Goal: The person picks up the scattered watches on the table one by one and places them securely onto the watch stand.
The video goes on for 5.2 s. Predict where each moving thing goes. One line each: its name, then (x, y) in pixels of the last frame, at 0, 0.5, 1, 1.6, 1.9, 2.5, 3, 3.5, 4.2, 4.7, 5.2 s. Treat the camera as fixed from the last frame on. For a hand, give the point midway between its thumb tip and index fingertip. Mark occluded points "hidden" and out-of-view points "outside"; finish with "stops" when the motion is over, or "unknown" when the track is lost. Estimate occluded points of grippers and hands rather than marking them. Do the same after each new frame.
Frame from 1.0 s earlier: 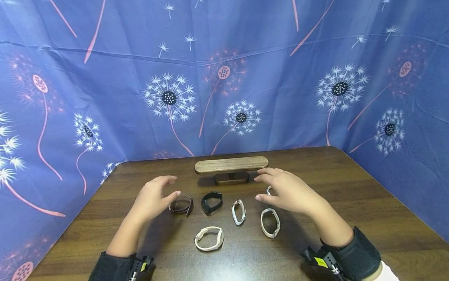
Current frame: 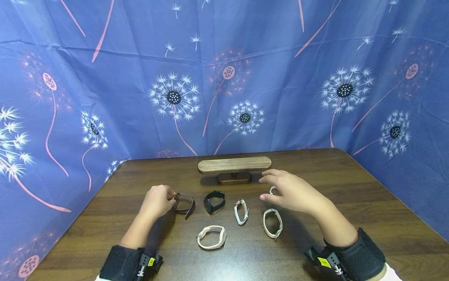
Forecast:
watch with dark brown strap: (184, 205) (184, 198) (207, 182) (225, 178) (228, 176) (228, 170) (228, 165) (225, 168) (223, 168) (222, 168) (217, 166)
left hand: (176, 201) (177, 193) (198, 174) (218, 169) (222, 173) (227, 173) (224, 170) (229, 171) (228, 171) (227, 171) (222, 168)
right hand: (266, 190) (266, 191) (259, 184) (239, 172) (234, 178) (238, 172) (240, 168) (237, 174) (234, 177) (234, 178) (236, 174)

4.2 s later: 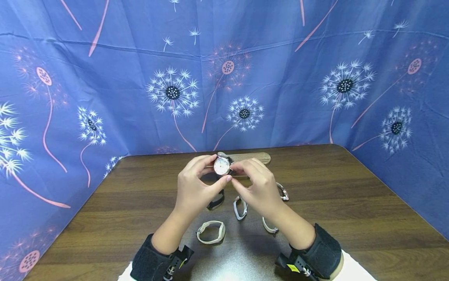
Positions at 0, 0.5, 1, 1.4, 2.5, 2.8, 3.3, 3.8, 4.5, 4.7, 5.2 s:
watch with dark brown strap: (222, 165) (222, 165) (217, 163) (207, 162) (189, 163) (191, 165) (195, 164) (198, 163) (201, 162) (201, 162) (205, 162)
left hand: (228, 168) (227, 168) (222, 165) (213, 164) (193, 166) (196, 166) (200, 166) (203, 164) (207, 164) (207, 164) (211, 164)
right hand: (234, 174) (233, 175) (236, 171) (243, 164) (272, 158) stops

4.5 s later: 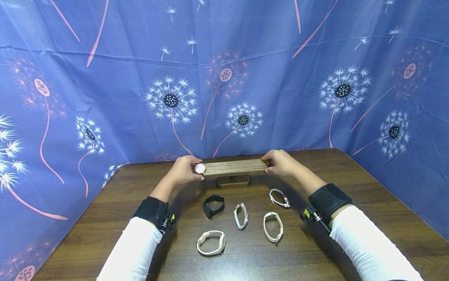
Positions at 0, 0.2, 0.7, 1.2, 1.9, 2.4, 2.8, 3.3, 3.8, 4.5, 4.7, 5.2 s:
watch with dark brown strap: (200, 169) (200, 169) (204, 169) (210, 168) (218, 168) (219, 167) (219, 167) (224, 167) (225, 167) stops
left hand: (206, 171) (207, 171) (210, 171) (216, 170) (224, 169) (225, 169) (226, 169) (230, 169) (232, 169) stops

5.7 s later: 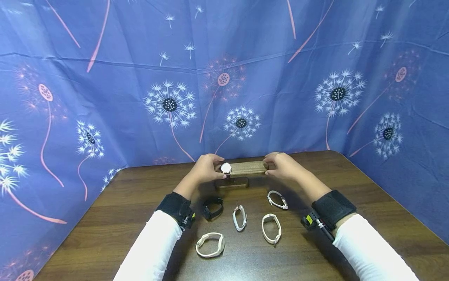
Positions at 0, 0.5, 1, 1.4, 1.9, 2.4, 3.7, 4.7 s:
white strap watch with round face: (278, 200) (278, 200) (278, 200) (277, 200) (274, 197) (262, 189) (231, 187) (233, 191)
left hand: (229, 169) (216, 175) (209, 188) (210, 188) (210, 189) (221, 186) (230, 183) (233, 186)
right hand: (270, 168) (282, 183) (286, 204) (289, 208) (285, 205) (275, 197) (240, 189) (232, 197)

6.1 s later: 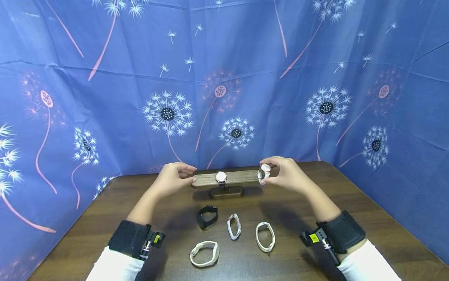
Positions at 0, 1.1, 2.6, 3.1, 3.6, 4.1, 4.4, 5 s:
white strap watch with round face: (265, 172) (264, 171) (253, 174) (253, 173) (251, 174) (245, 175) stops
right hand: (265, 175) (265, 175) (254, 177) (256, 172) (255, 175) (249, 177) stops

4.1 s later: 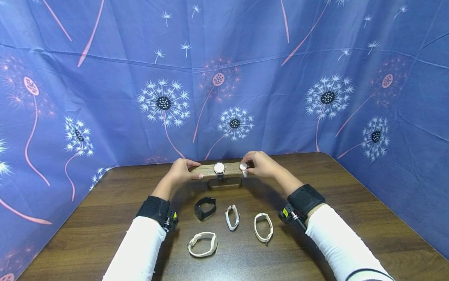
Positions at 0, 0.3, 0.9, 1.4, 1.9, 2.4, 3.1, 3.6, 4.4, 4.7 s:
white strap watch with round face: (243, 168) (242, 168) (241, 168) (235, 169) (230, 170) stops
left hand: (204, 172) (205, 172) (205, 172) (205, 171) (205, 172) (204, 172) (205, 172) (204, 172) (192, 180) (192, 192)
right hand: (248, 169) (247, 169) (244, 169) (238, 170) (233, 170) (233, 171) (233, 171) (233, 172) (262, 174) (267, 188)

